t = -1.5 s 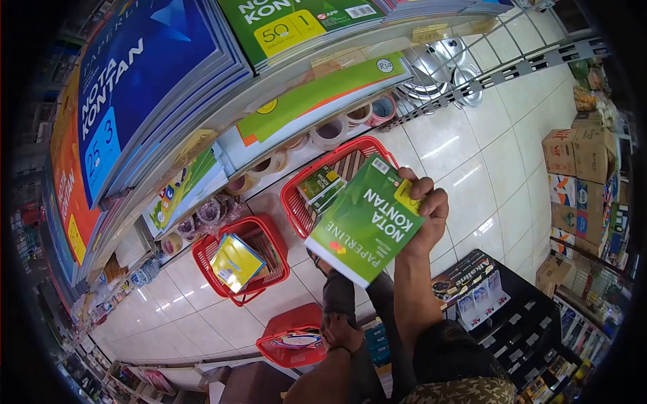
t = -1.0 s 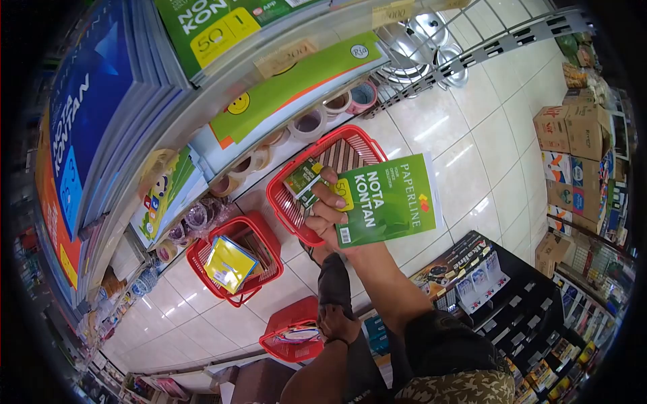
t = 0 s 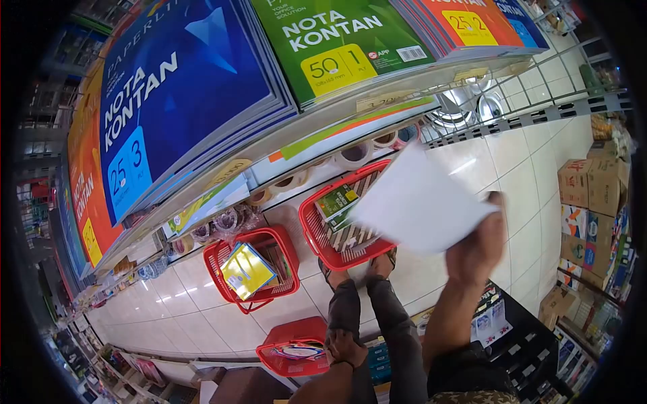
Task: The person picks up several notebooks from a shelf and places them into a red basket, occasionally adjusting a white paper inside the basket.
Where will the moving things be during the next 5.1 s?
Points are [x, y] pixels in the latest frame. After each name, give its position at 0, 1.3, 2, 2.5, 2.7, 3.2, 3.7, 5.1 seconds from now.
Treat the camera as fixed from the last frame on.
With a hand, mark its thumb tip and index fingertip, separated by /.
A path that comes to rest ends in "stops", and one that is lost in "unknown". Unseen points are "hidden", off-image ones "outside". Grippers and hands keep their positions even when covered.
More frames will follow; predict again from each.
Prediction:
green Nota Kontan notebook: [420, 202] [315, 15] [346, 46] [346, 46] [346, 46] [346, 46] [346, 46] hidden
green Nota Kontan notebook: [336, 201] [336, 201] [336, 201] [336, 201] [336, 201] [337, 204] [337, 228] [322, 16]
right hand: [497, 216]/[487, 195] [333, 104]/[307, 38] [282, 205]/[227, 173] [323, 196]/[291, 166] [364, 198]/[361, 184] [330, 227]/[331, 220] [347, 240]/[363, 201] [337, 79]/[307, 25]

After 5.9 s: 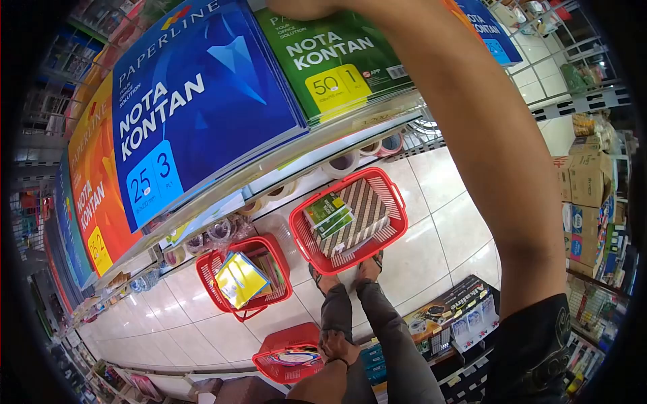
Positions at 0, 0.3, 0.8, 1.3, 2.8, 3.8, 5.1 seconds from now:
green Nota Kontan notebook: [325, 209] [325, 209] [325, 209] [325, 209] [325, 209] [325, 209] [499, 240]

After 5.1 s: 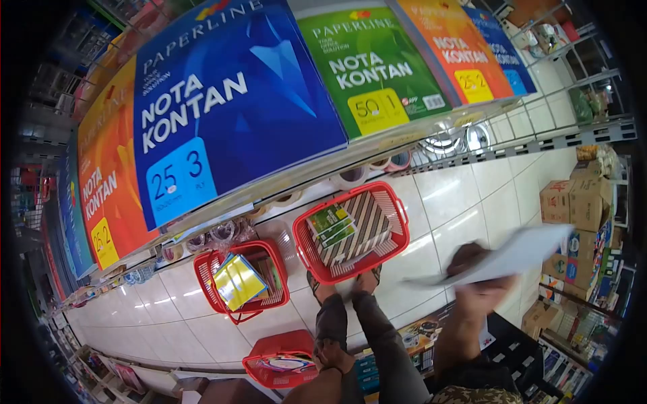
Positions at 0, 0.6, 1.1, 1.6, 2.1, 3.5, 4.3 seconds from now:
green Nota Kontan notebook: [500, 261] [389, 16] [372, 67] [369, 66] [371, 65] [396, 71] [396, 71]
green Nota Kontan notebook: [328, 218] [328, 218] [328, 218] [328, 218] [328, 218] [332, 221] [505, 228]
right hand: [442, 281]/[480, 247] [426, 39]/outside [391, 130]/[358, 93] [394, 133]/[357, 91] [393, 131]/[358, 92] [346, 241]/[340, 234] [565, 292]/[563, 262]

